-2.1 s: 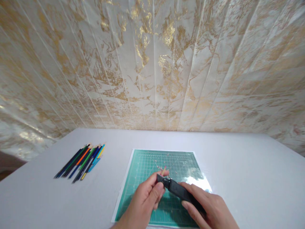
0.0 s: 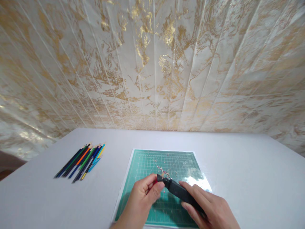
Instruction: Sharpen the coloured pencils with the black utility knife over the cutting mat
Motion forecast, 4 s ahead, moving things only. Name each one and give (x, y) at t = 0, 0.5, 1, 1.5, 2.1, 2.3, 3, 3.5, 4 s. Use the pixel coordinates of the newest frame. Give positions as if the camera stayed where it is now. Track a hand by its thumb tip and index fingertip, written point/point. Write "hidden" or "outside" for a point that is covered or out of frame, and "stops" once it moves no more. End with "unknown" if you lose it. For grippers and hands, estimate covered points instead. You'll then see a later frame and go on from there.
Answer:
left hand: (164, 181)/(162, 191) (163, 181)/(169, 180) (164, 181)/(166, 184) (163, 180)/(168, 184) (163, 181)/(170, 181) (163, 180)/(169, 179) (163, 181)/(170, 180) (165, 181)/(169, 183) (164, 180)/(163, 190)
right hand: (188, 203)/(179, 184) (186, 204)/(177, 188) (188, 204)/(179, 187) (188, 206)/(177, 188) (188, 206)/(179, 190) (186, 205)/(177, 190) (186, 207)/(177, 191) (186, 206)/(178, 189) (187, 204)/(179, 186)

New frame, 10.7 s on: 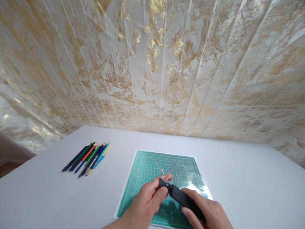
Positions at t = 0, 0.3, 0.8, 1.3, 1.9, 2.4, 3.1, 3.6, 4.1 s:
left hand: (167, 186)/(171, 179) (168, 185)/(172, 178) (167, 185)/(170, 180) (168, 185)/(170, 192) (167, 184)/(171, 176) (168, 184)/(173, 178) (168, 185)/(171, 180) (168, 184)/(167, 195) (166, 184)/(169, 176)

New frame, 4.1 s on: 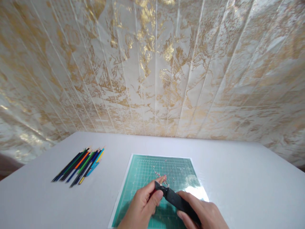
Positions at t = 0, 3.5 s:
left hand: (162, 188)/(166, 179) (159, 182)/(164, 183)

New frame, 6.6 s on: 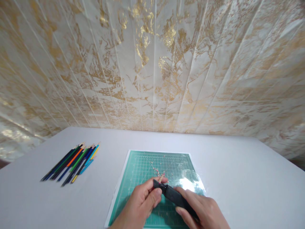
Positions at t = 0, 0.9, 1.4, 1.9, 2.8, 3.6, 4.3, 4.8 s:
left hand: (163, 187)/(167, 182) (161, 186)/(165, 185) (162, 188)/(166, 177) (163, 186)/(166, 180) (162, 187)/(167, 178) (163, 186)/(160, 197) (161, 189)/(168, 185) (161, 188)/(166, 182)

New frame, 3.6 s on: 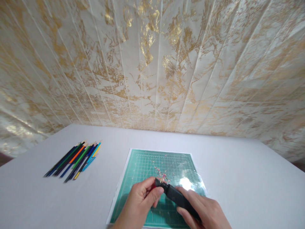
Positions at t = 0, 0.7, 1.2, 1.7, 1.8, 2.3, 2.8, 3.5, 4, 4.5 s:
left hand: (164, 185)/(161, 196) (163, 188)/(169, 184) (163, 187)/(167, 182) (164, 186)/(167, 190) (164, 186)/(162, 195) (164, 185)/(167, 184) (163, 187)/(169, 180) (165, 185)/(161, 194) (164, 190)/(171, 185) (165, 190)/(172, 184)
right hand: (181, 207)/(174, 190) (180, 211)/(173, 197) (182, 212)/(175, 195) (182, 211)/(175, 194) (182, 210)/(175, 193) (182, 212)/(174, 195) (181, 212)/(174, 196) (183, 210)/(175, 193) (179, 213)/(173, 199) (181, 212)/(174, 196)

